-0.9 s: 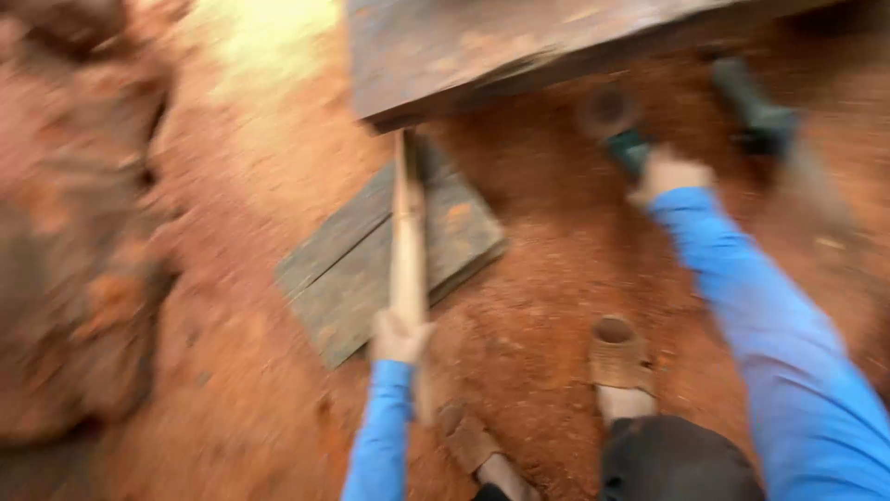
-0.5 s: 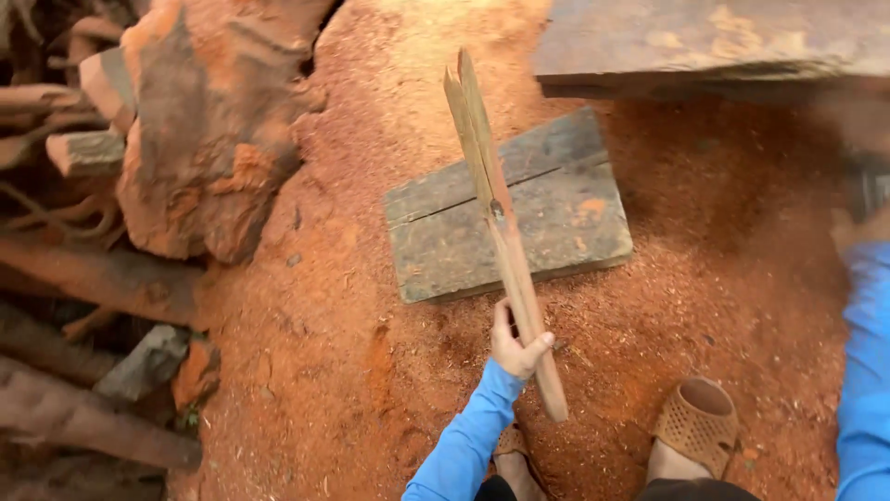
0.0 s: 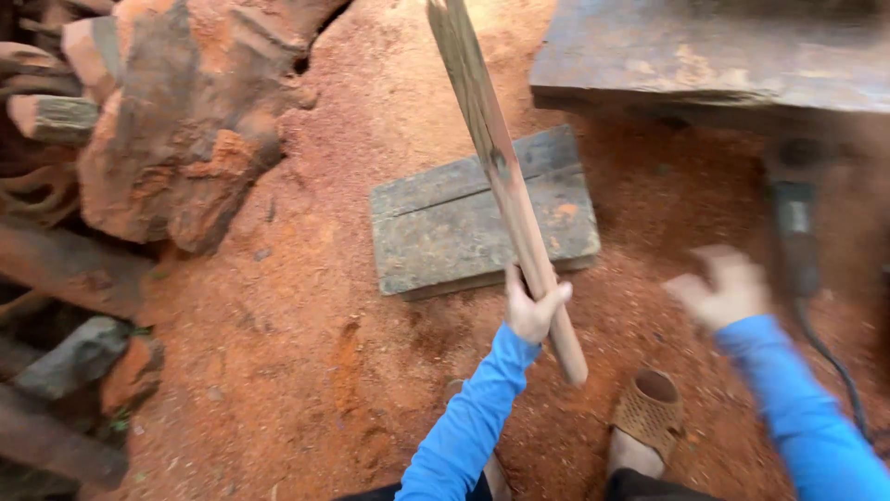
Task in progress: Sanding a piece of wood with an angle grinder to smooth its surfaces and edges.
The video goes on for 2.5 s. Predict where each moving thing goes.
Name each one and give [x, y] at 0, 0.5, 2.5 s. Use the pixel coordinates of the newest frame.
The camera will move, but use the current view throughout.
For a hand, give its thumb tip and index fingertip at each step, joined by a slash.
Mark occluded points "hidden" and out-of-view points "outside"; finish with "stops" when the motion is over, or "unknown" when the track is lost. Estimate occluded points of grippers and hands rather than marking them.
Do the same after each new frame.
long tapered wooden plank: [512, 195] [538, 257] [490, 256]
left hand: [561, 292]/[539, 264] [562, 311]/[537, 288] [458, 330]/[446, 316]
right hand: [679, 292]/[704, 264] [589, 377]/[592, 342] outside

